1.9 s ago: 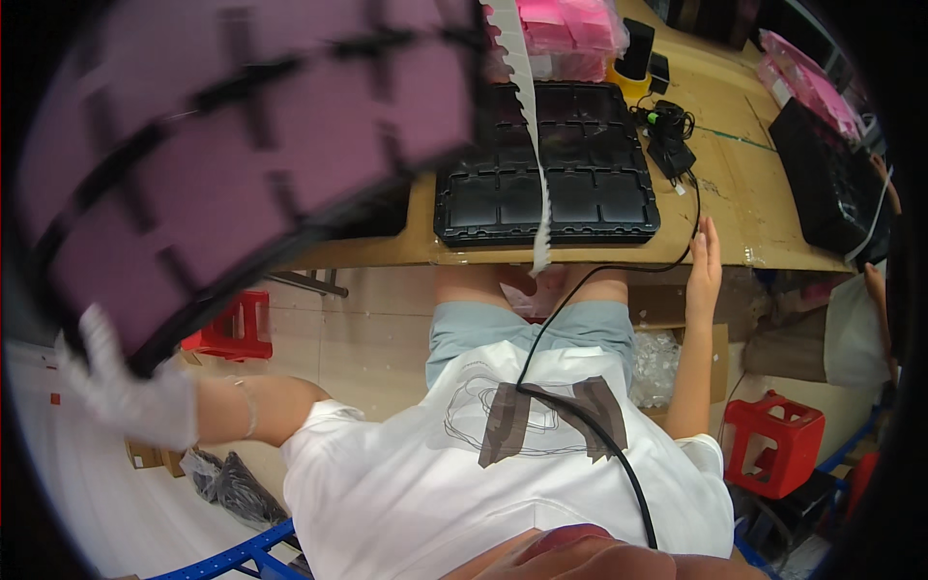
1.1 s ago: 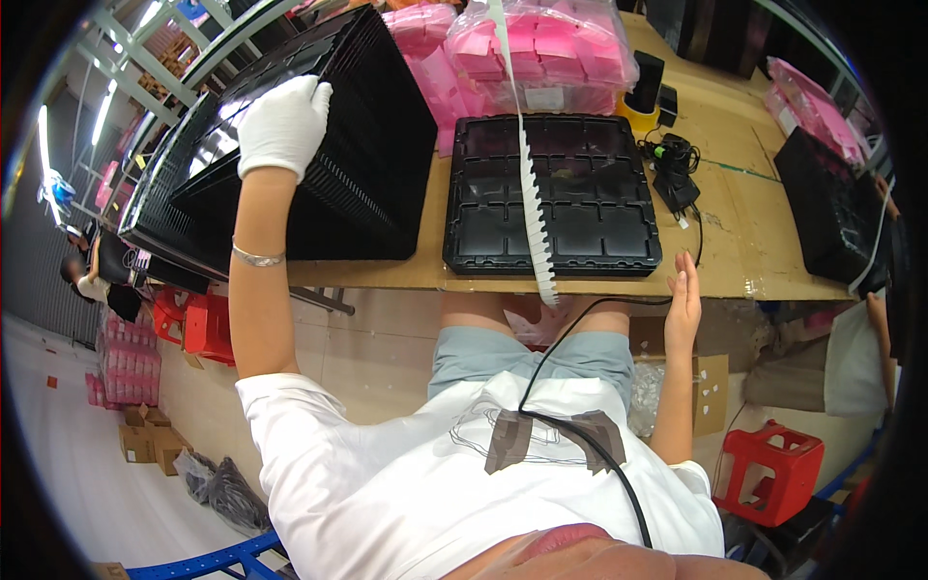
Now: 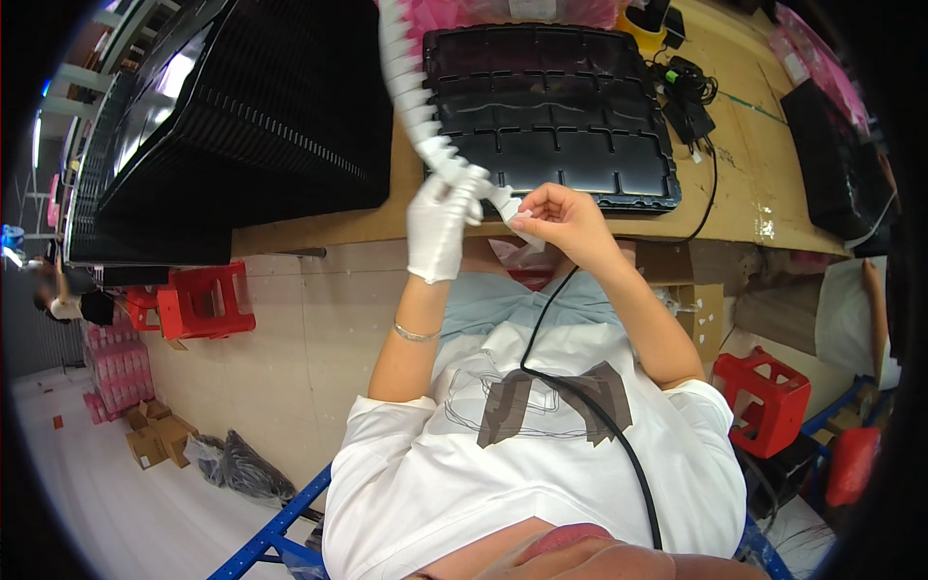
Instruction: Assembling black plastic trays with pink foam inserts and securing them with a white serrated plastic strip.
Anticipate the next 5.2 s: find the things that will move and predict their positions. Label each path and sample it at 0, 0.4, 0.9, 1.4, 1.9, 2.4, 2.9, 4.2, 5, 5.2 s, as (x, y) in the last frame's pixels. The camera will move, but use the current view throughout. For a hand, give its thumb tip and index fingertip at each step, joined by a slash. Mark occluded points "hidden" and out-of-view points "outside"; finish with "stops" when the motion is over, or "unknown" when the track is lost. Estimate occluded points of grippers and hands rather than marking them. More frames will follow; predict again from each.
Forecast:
white serrated strip: (423, 128) (451, 133) (367, 163) (388, 152) (388, 152) (369, 153) (368, 148) (378, 108) (461, 86) (477, 87)
left hand: (473, 176)/(475, 168) (482, 192)/(500, 201) (420, 185)/(423, 181) (438, 182)/(442, 185) (438, 182)/(443, 188) (429, 180)/(434, 183) (413, 160)/(416, 157) (446, 151)/(443, 150) (519, 160)/(515, 152) (528, 163)/(525, 156)
right hand: (516, 225)/(520, 218) (500, 225)/(504, 220) (482, 209)/(483, 201) (464, 168)/(466, 159) (463, 170)/(466, 162) (466, 166)/(462, 158) (457, 110)/(456, 106) (484, 48)/(484, 53) (649, 176)/(652, 173) (646, 174)/(654, 170)

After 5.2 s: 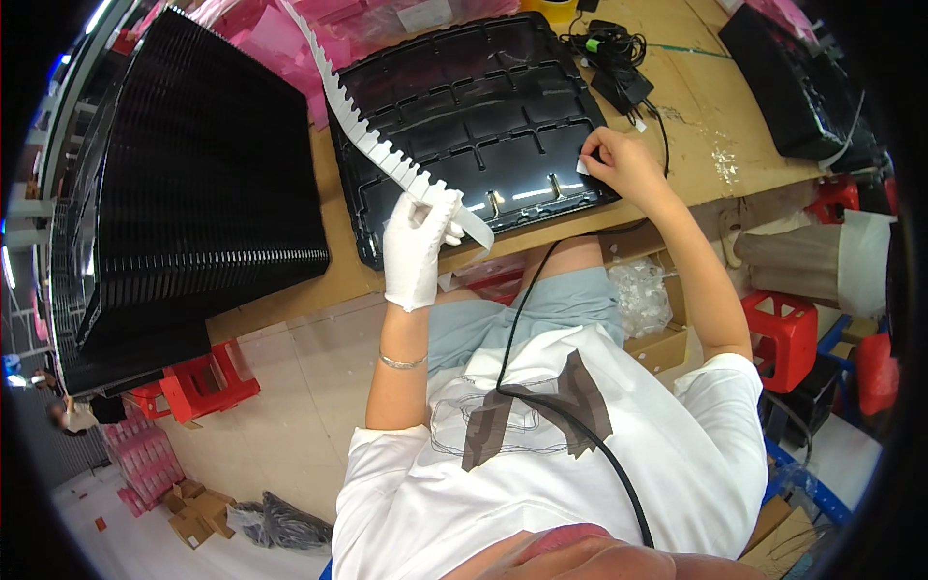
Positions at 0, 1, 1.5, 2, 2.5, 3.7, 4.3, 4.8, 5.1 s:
white serrated strip: (365, 142) (364, 137) (353, 138) (395, 114) (350, 108) (336, 104) (377, 104) (365, 90) (365, 90)
left hand: (448, 201)/(445, 191) (448, 201)/(446, 192) (455, 203)/(450, 191) (468, 178)/(472, 168) (444, 172)/(449, 167) (441, 188)/(439, 173) (469, 302)/(457, 280) (386, 276)/(372, 255) (332, 221)/(326, 205)
right hand: (586, 164)/(593, 157) (583, 162)/(591, 155) (597, 172)/(601, 168) (500, 198)/(501, 192) (527, 29)/(529, 26) (522, 38)/(528, 37) (637, 292)/(641, 283) (670, 287)/(674, 267) (725, 216)/(727, 216)

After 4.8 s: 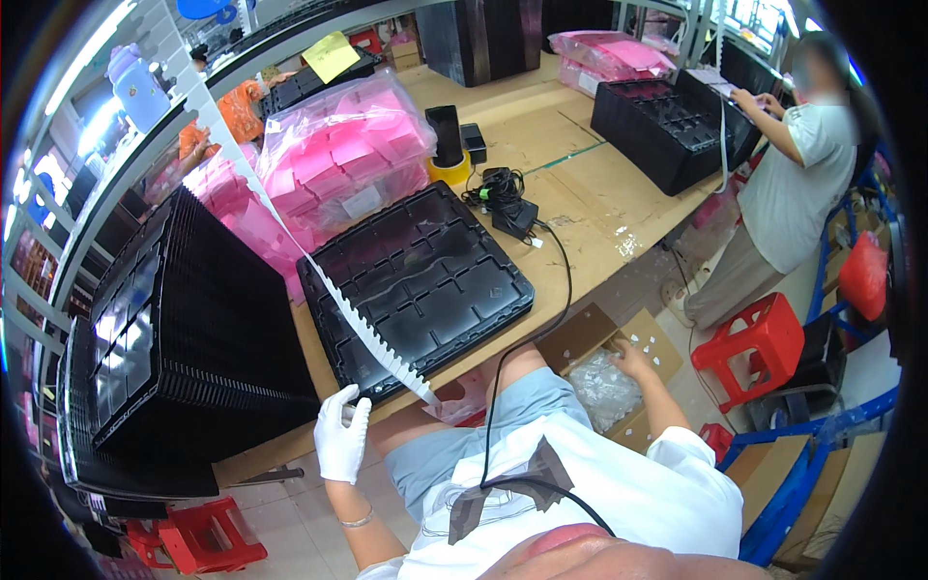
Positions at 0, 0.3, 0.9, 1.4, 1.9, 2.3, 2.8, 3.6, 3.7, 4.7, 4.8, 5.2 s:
pink foam insert sheet: hidden hidden (334, 148) (342, 144) (332, 175) (364, 220) (399, 277) (400, 290) stops
left hand: (365, 406)/(352, 392) (319, 369)/(313, 359) (318, 253)/(319, 248) (282, 202)/(327, 189) (271, 188)/(275, 191) (302, 277)/(300, 276) (349, 339)/(328, 332) (347, 350)/(311, 334) (342, 343)/(305, 326) (343, 284)/(316, 274) (341, 290)/(313, 276) (382, 389)/(372, 371)
right hand: (623, 360)/(620, 342) (625, 276)/(627, 274) (366, 140)/(382, 125) (409, 108)/(414, 107) (377, 206)/(389, 189) (447, 230)/(448, 228) (493, 276)/(499, 264) (496, 258)/(499, 236) (493, 249)/(496, 228) (443, 222)/(443, 202) (446, 225)/(444, 205) (510, 306)/(496, 290)

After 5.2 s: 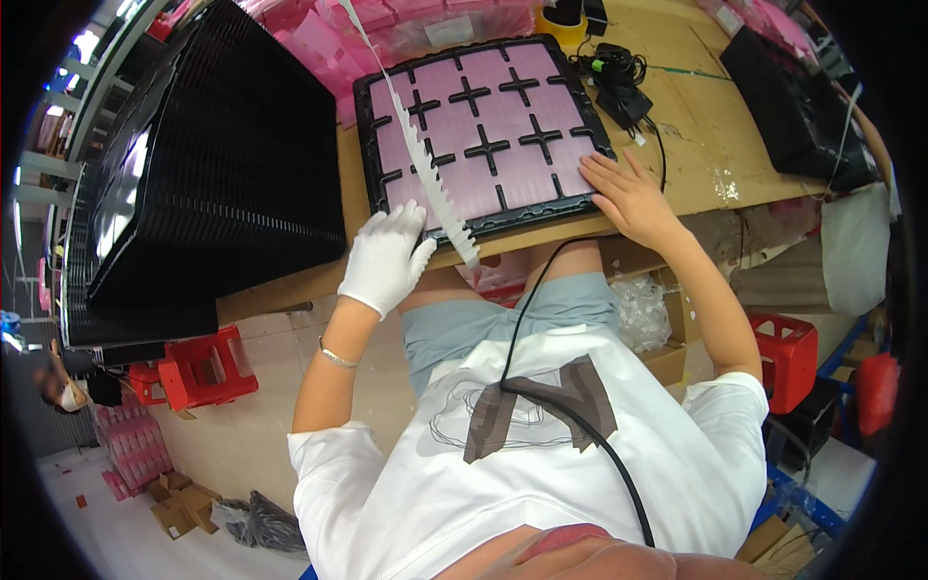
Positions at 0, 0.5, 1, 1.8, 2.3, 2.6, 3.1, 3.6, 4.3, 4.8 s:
black plastic tray: (483, 136) (483, 136) (476, 139) (232, 228) hidden (91, 183) (107, 223) stops
white serrated strip: (415, 145) (415, 145) (415, 145) (768, 38) (584, 54) (542, 59) (435, 121) (318, 170) (345, 209) (352, 213)
pink foam insert sheet: (483, 136) (483, 136) (478, 136) (225, 237) hidden hidden hidden hidden hidden hidden
left hand: (427, 243)/(421, 220) (418, 242)/(408, 221) (383, 232)/(375, 217) (173, 440)/(135, 429) unknown
right hand: (602, 198)/(592, 174) (592, 178)/(587, 161) (428, 223)/(410, 215) (747, 239)/(741, 240) (683, 215)/(664, 211) (641, 219)/(617, 217) (485, 200)/(492, 192) (438, 235)/(441, 227) (407, 213)/(410, 203) (413, 219)/(414, 211)

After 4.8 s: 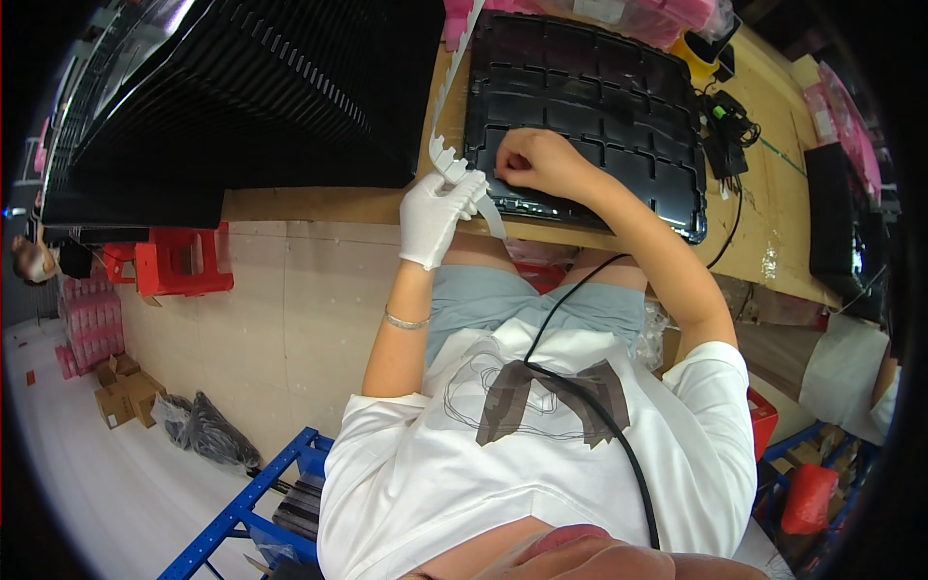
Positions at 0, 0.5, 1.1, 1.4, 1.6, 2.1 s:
white serrated strip: (436, 142) (468, 107) (540, 97) (554, 91) (545, 80) (547, 91)
small white adhesive tab: hidden hidden (656, 219) (677, 207) stops
left hand: (480, 179)/(476, 178) (493, 161)/(491, 163) (585, 172)/(584, 171) stops
right hand: (506, 175)/(509, 167) (509, 192)/(515, 176) (662, 227)/(669, 223) (681, 206)/(689, 204) stops

